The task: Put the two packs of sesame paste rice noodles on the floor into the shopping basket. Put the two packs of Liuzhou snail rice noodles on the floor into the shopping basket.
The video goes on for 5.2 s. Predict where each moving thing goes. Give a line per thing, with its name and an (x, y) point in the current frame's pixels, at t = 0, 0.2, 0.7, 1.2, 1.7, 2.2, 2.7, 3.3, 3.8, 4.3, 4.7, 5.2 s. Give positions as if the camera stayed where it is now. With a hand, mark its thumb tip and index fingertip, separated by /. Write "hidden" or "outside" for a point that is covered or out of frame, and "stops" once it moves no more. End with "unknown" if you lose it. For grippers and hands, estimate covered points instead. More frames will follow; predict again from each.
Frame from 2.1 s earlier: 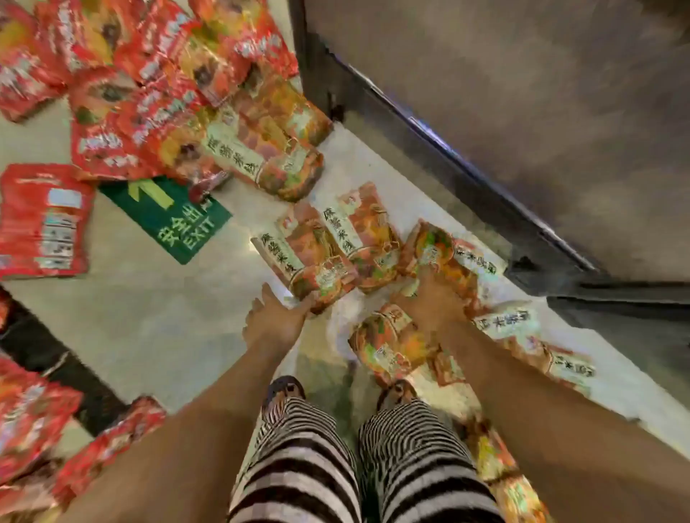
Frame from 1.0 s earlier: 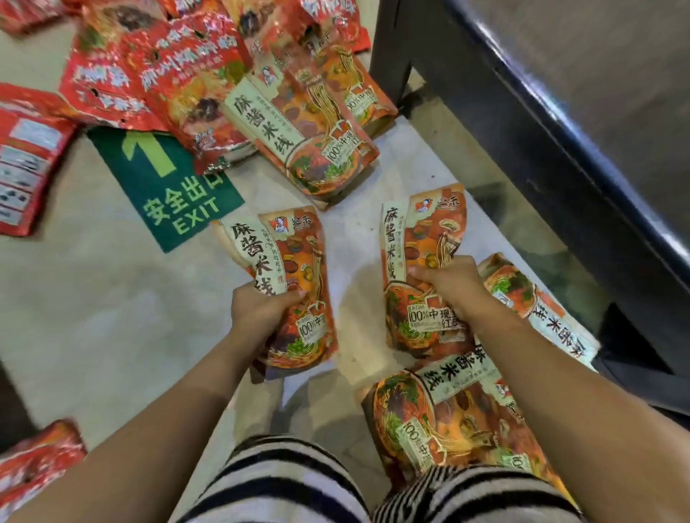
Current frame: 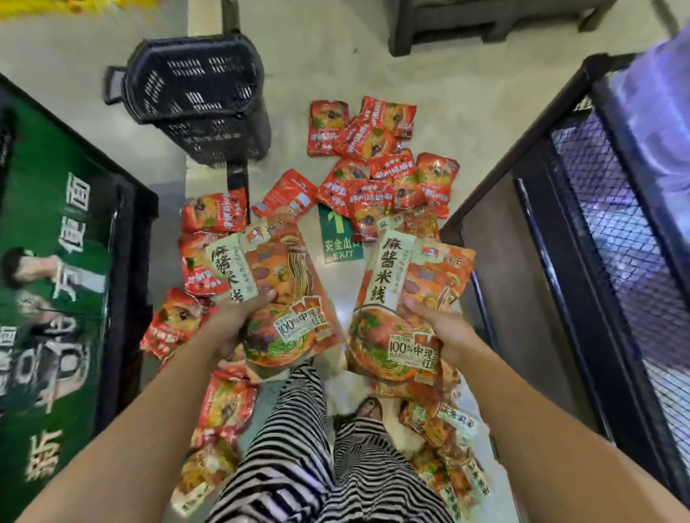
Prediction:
orange sesame paste rice noodle pack: (275, 294) (228, 278) (165, 167) (157, 60) (124, 18) (185, 91) (214, 133) (211, 117) stops
orange sesame paste rice noodle pack: (408, 311) (373, 284) (288, 164) (263, 43) (217, 2) (227, 89) (247, 131) (243, 113) stops
left hand: (278, 296)/(272, 302) (227, 278)/(232, 282) (157, 153)/(174, 178) (149, 38)/(166, 81) (126, 5)/(132, 33) (189, 86)/(186, 91) (212, 124)/(202, 138) (190, 78)/(170, 79) (227, 112)/(203, 105) (274, 191)/(257, 170) (293, 220)/(288, 195) (274, 205)/(281, 190)
right hand: (403, 298)/(402, 308) (364, 280)/(369, 292) (276, 148)/(306, 178) (253, 29)/(275, 62) outside/(228, 13) (216, 84)/(234, 95) (238, 122)/(260, 131) (214, 83)/(230, 72) (265, 123)/(287, 114) (292, 188)/(313, 181) (305, 209)/(316, 197) (305, 205)/(318, 194)

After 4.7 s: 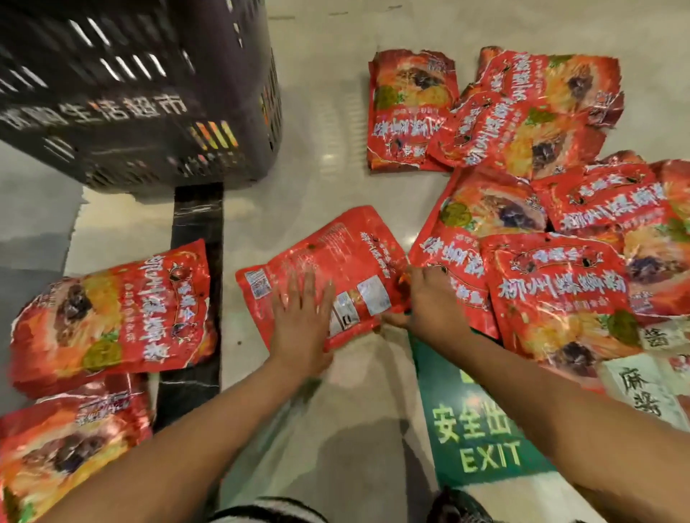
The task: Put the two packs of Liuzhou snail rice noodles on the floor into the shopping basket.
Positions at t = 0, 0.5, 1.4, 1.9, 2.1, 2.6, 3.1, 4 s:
red snail rice noodle pack: (327, 278) (316, 275) (287, 307) (307, 304) (306, 301) (320, 302) (317, 288) hidden
red snail rice noodle pack: (116, 316) (116, 316) (116, 316) (116, 316) (116, 316) (139, 313) (142, 264) hidden
left hand: (341, 344)/(328, 274) (290, 307)/(308, 263) (252, 372)/(277, 336) (170, 300)/(128, 271) (161, 315)/(124, 256) (139, 311)/(127, 283) (145, 273)/(123, 266) unknown
right hand: (377, 318)/(405, 281) (379, 309)/(412, 274) (327, 309)/(316, 282) (322, 303)/(318, 277) (318, 300)/(315, 278) (340, 301)/(327, 285) (330, 285)/(325, 278) unknown

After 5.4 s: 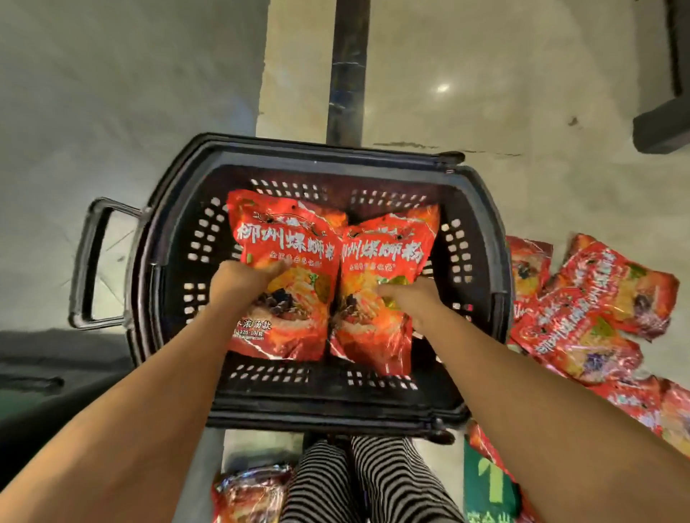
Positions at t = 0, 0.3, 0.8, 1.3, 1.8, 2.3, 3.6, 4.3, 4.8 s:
red snail rice noodle pack: (379, 291) (371, 291) (369, 286) (382, 312) stops
red snail rice noodle pack: (516, 408) (516, 408) (516, 408) (516, 408) (516, 408) (516, 408) (500, 388) (502, 387) (562, 437)
red snail rice noodle pack: (550, 462) (550, 462) (550, 462) (550, 462) (550, 462) (550, 462) (564, 477) stops
left hand: (289, 259)/(254, 279) (302, 264)/(273, 285) (296, 275)/(255, 278) (334, 385)/(272, 314) outside/(555, 474) outside (508, 396)/(526, 360) (499, 405)/(474, 385) (558, 477)/(544, 419)
right hand: (369, 292)/(384, 283) (363, 296)/(374, 284) (371, 296)/(399, 293) (397, 426)/(445, 379) outside outside (582, 477)/(604, 470) (577, 471)/(593, 463) (586, 471)/(597, 470)

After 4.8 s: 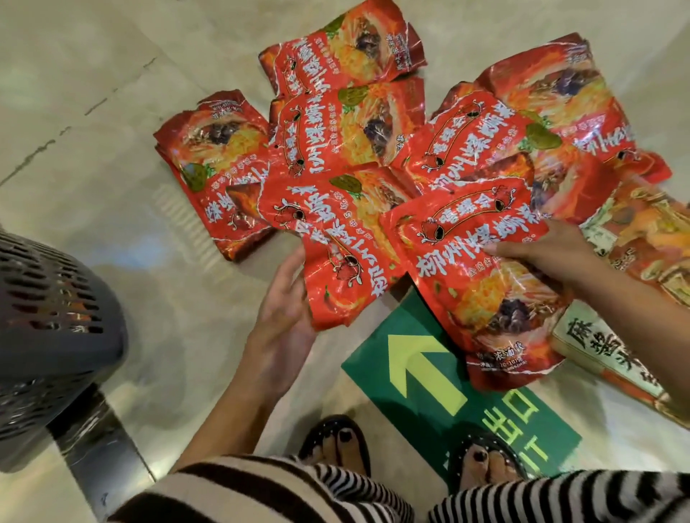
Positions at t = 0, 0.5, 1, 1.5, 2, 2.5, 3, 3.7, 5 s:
red snail rice noodle pack: (336, 239) (340, 210) (315, 190) (284, 150) (258, 166) hidden hidden hidden outside
red snail rice noodle pack: (480, 280) (482, 266) (472, 242) (454, 238) (486, 258) hidden hidden hidden outside
left hand: (322, 300)/(314, 245) (356, 243)/(324, 228) (325, 206)/(291, 203) (324, 190)/(300, 191) (299, 216)/(273, 201) unknown
right hand: (485, 250)/(500, 233) (492, 235)/(523, 224) (480, 210)/(502, 214) (467, 213)/(486, 207) (482, 231)/(490, 253) unknown

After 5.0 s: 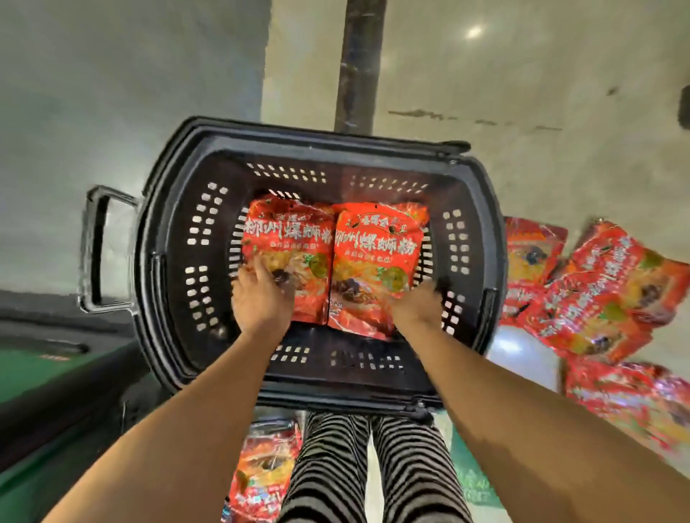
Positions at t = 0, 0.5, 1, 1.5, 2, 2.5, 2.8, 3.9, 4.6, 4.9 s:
red snail rice noodle pack: (528, 264) (528, 264) (528, 264) (528, 264) (528, 264) (511, 288) (506, 291) (534, 291) (652, 330) outside
red snail rice noodle pack: (582, 321) (582, 321) (582, 321) (582, 321) (582, 321) (585, 325) (593, 326) (586, 319) outside outside
left hand: (292, 282)/(252, 257) (434, 449)/(406, 342) outside/(689, 433) (631, 386)/(623, 331) (531, 291)/(566, 258) (526, 286)/(535, 246) (520, 274)/(487, 257) (533, 301)/(501, 281) (635, 344)/(606, 333) outside
right hand: (382, 291)/(424, 287) (472, 475)/(526, 434) outside (667, 424)/outside (581, 322)/(605, 295) (583, 328)/(604, 309) (591, 322)/(614, 330) (600, 339)/(579, 319) outside outside

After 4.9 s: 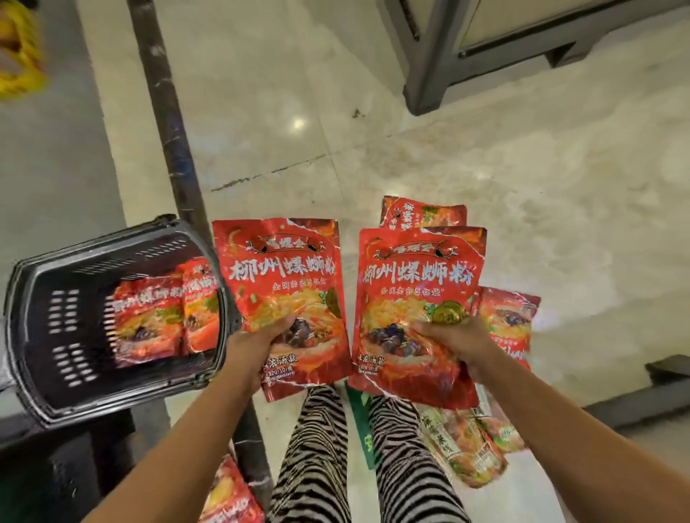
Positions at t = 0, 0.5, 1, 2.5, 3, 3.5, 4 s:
red snail rice noodle pack: (282, 307) (62, 373) outside (123, 322) (123, 322) (123, 322) hidden
red snail rice noodle pack: (417, 315) (253, 331) (129, 312) (189, 303) (189, 303) (189, 303) hidden
left hand: (302, 316)/(288, 331) (79, 385)/(83, 395) (4, 357)/outside (79, 386)/(53, 358) (207, 409)/(195, 350) (434, 424)/(415, 368) (435, 322)/(425, 295)
right hand: (412, 331)/(425, 330) (240, 341)/(278, 338) (106, 328)/(140, 314) (127, 381)/(171, 356) (267, 458)/(311, 457) (471, 463)/(505, 471) (455, 354)/(485, 349)

